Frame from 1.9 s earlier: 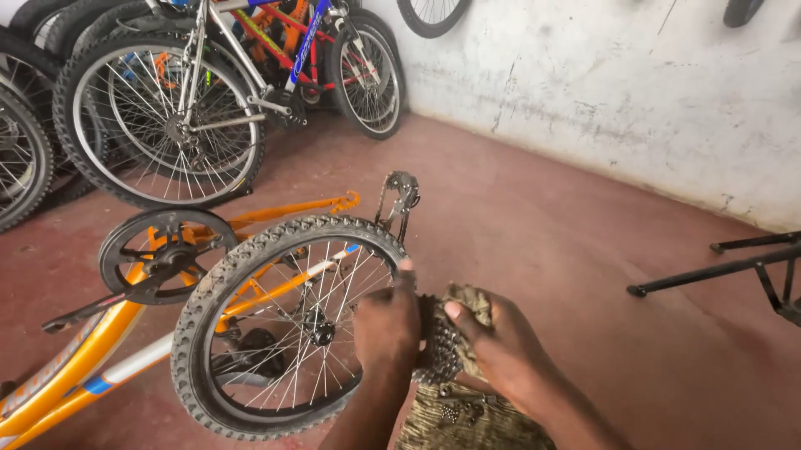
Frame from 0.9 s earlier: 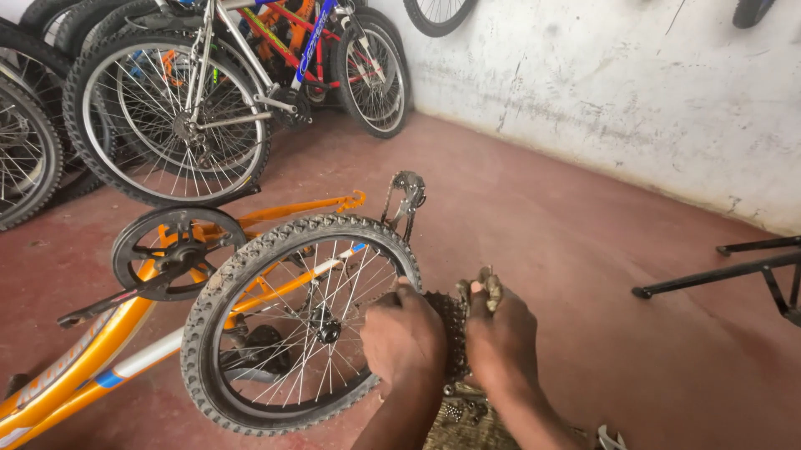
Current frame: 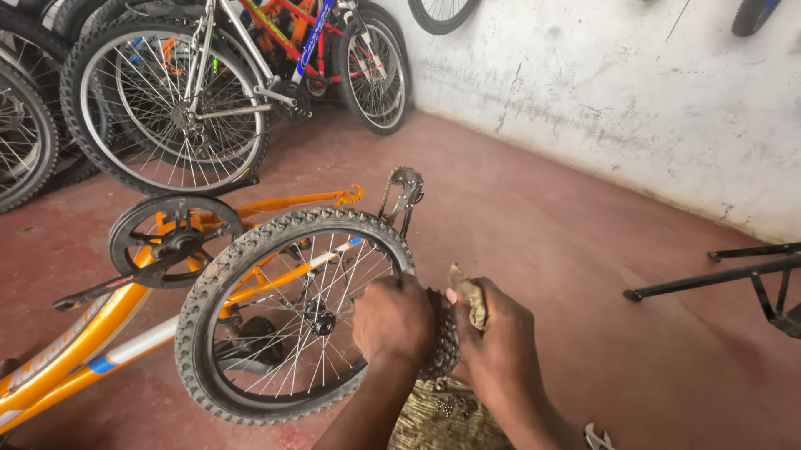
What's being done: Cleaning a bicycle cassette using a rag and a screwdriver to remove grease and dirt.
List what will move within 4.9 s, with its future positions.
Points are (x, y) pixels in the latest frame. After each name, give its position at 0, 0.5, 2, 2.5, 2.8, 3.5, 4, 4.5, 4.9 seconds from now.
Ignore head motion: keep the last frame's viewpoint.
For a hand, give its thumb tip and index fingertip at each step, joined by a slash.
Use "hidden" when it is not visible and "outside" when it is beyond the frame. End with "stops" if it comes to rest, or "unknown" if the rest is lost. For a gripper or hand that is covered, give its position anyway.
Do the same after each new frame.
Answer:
dark metal bicycle cassette: (439, 333) (416, 319) (430, 292) (429, 295) (432, 297) (429, 291) (444, 298) stops
dirty olive-beige rag: (468, 297) (458, 317) (515, 350) (445, 334) (432, 377) (433, 362) (439, 389) (456, 376) (448, 375)
left hand: (406, 280)/(413, 302) (368, 295)/(391, 314) (389, 257)/(423, 257) (394, 255)/(434, 265) (403, 255)/(434, 272) (404, 272)/(424, 264) (426, 273)/(455, 280) (430, 271)/(454, 287) (426, 265)/(460, 284)
right hand: (459, 307)/(453, 300) (491, 272)/(440, 285) (551, 279)/(558, 302) (455, 313)/(454, 306) (442, 332)/(433, 319) (451, 322)/(447, 315) (454, 322)/(445, 299) (460, 300)/(458, 290) (468, 309)/(458, 291)

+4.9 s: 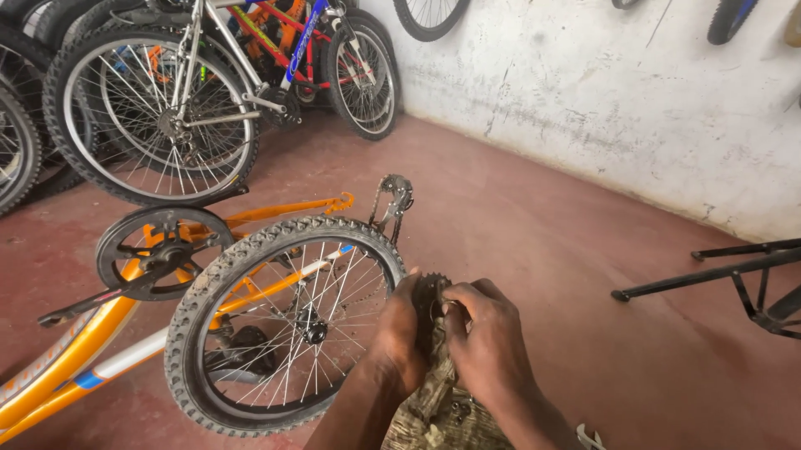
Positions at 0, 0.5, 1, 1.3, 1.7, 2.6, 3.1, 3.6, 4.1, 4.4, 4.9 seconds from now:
dark metal bicycle cassette: (432, 307) (424, 304) (417, 297) (419, 294) (421, 295) (424, 298) (422, 298) (428, 303) (416, 319) (409, 314) (380, 297)
dirty olive-beige rag: (434, 381) (437, 382) (463, 344) (428, 402) (450, 406) (439, 406) (435, 403) (472, 356) (451, 337) (451, 341) (431, 324)
left hand: (411, 272)/(446, 291) (391, 275)/(425, 282) (385, 281)/(412, 266) (390, 278)/(419, 257) (397, 278)/(416, 271) (399, 277)/(428, 258) (397, 278)/(425, 258) (398, 284)/(416, 271) (404, 293)/(430, 292) (379, 275)/(406, 284) (359, 277)/(371, 264)
right hand: (454, 315)/(444, 297) (444, 327)/(436, 311) (486, 295)/(469, 299) (417, 308)/(436, 305) (429, 310)/(423, 284) (426, 324)/(430, 289) (422, 323)/(434, 291) (495, 277)/(484, 290) (501, 271)/(489, 271) (453, 300)/(475, 255) (462, 336)/(455, 334)

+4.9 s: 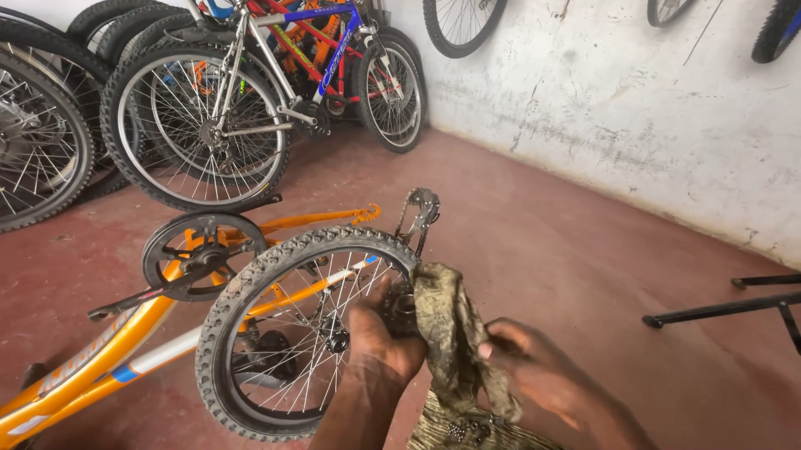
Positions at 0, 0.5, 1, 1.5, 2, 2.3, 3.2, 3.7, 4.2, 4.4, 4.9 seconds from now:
dark metal bicycle cassette: (403, 307) (375, 300) (417, 304) (427, 309) (421, 306) (437, 303) (445, 310) stops
dirty olive-beige rag: (453, 337) (457, 321) (483, 349) (432, 378) (470, 364) (479, 352) (484, 383) (460, 406) (455, 422) (464, 416) (452, 413)
left hand: (384, 287)/(395, 274) (349, 274)/(377, 265) (382, 258)/(420, 261) (411, 265)/(438, 276) (377, 267)/(410, 272) (397, 264)/(433, 270) (415, 265)/(452, 260) (433, 272)/(464, 266) (439, 278)/(468, 270) (436, 281)/(465, 273) (427, 279)/(456, 268)
right hand: (484, 351)/(477, 349) (527, 318)/(512, 324) (487, 316)/(493, 323) (453, 351)/(434, 315) (499, 314)/(504, 301) (478, 324)/(464, 308) (475, 329)/(472, 316) (480, 329)/(481, 300) (474, 332)/(469, 321) (463, 344)/(459, 340) (468, 347)/(462, 334)

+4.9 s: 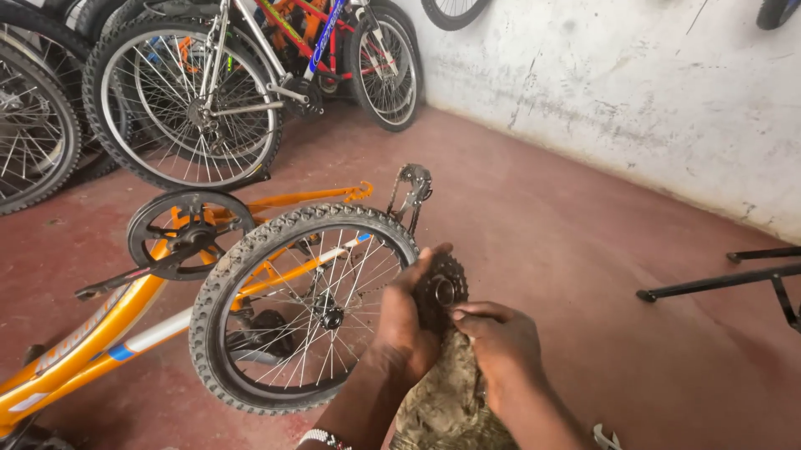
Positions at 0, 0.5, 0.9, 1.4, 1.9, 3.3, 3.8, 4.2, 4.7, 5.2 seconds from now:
dark metal bicycle cassette: (442, 291) (436, 289) (433, 300) (441, 295) (448, 298) (448, 308) (450, 317) (448, 323) (438, 320) (438, 318)
dirty olive-beige rag: (448, 387) (441, 392) (451, 389) (436, 388) (441, 383) (448, 383) (465, 331) (456, 375) (448, 373) (460, 373)
left hand: (423, 255)/(453, 244) (418, 256)/(447, 242) (412, 265)/(437, 257) (426, 264)/(453, 251) (440, 271)/(464, 263) (422, 265)/(464, 289) (417, 255)/(469, 280) (418, 261)/(469, 292) (409, 267)/(457, 304) (412, 252)/(463, 271)
right hand: (464, 323)/(458, 311) (448, 312)/(457, 320) (464, 339)/(463, 317) (446, 330)/(448, 315) (453, 318)/(449, 307) (456, 314)/(444, 289) (473, 320)/(461, 293) (475, 327)/(451, 304) (453, 345)/(426, 327) (473, 318)/(463, 294)

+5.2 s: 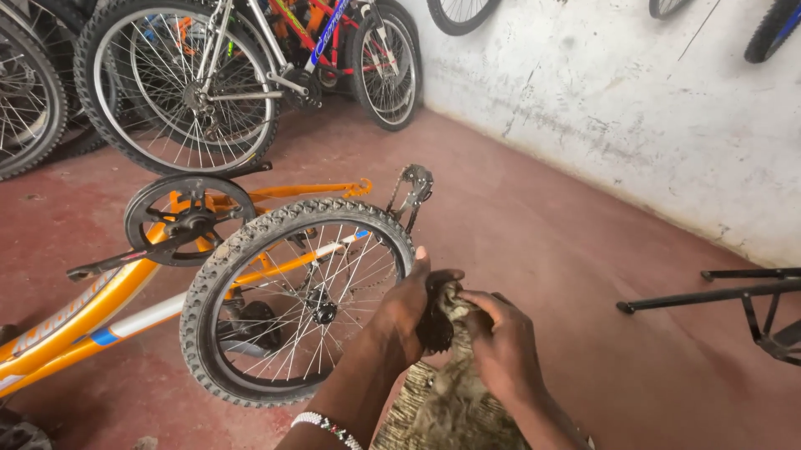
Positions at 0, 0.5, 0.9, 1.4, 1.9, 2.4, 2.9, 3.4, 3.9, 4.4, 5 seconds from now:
dark metal bicycle cassette: (437, 319) (445, 300) (446, 295) (426, 283) (438, 292) (440, 304) (445, 320) (438, 326) (441, 329) (442, 329) (435, 321)
dirty olive-beige rag: (456, 375) (437, 383) (447, 350) (441, 351) (480, 356) (444, 347) (451, 376) (446, 381) (447, 384) (465, 358) (437, 394)
left hand: (415, 251)/(464, 273) (425, 259)/(478, 275) (429, 251)/(466, 251) (395, 251)/(428, 244) (402, 264)/(417, 262) (420, 267)/(451, 282) (434, 281)/(445, 297) (429, 284)/(442, 294) (430, 283)/(444, 293) (426, 278)/(442, 288) (423, 271)/(442, 281)
right hand: (472, 320)/(462, 296) (461, 331)/(442, 295) (466, 323)/(454, 302) (452, 292)/(456, 331) (488, 296)/(491, 283) (454, 323)/(450, 289) (470, 327)/(458, 292) (458, 334)/(447, 306) (466, 340)/(450, 308) (475, 323)/(479, 294) (449, 325)/(440, 309)

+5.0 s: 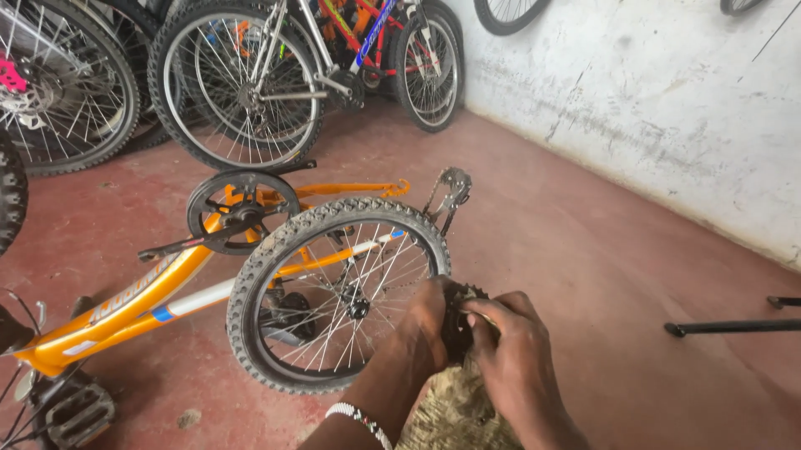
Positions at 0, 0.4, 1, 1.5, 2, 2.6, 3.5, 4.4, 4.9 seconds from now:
dark metal bicycle cassette: (462, 321) (463, 305) (462, 294) (461, 294) (439, 276) (460, 289) (472, 285) (476, 309) (467, 304)
dirty olive-beige rag: (462, 394) (474, 377) (460, 385) (457, 382) (473, 382) (456, 387) (460, 408) (472, 377) (474, 396)
left hand: (452, 271)/(471, 282) (446, 269)/(467, 279) (429, 265)/(448, 264) (445, 275)/(463, 279) (434, 267)/(455, 267) (429, 263)/(456, 258) (444, 265)/(476, 266) (454, 284)/(494, 289) (456, 281)/(484, 283)
right hand: (477, 326)/(468, 310) (487, 317)/(479, 299) (477, 317)/(468, 320) (472, 317)/(474, 302) (486, 327)/(480, 320) (479, 319)/(476, 305) (473, 323)/(465, 306) (489, 310)/(487, 295) (469, 314)/(464, 298)

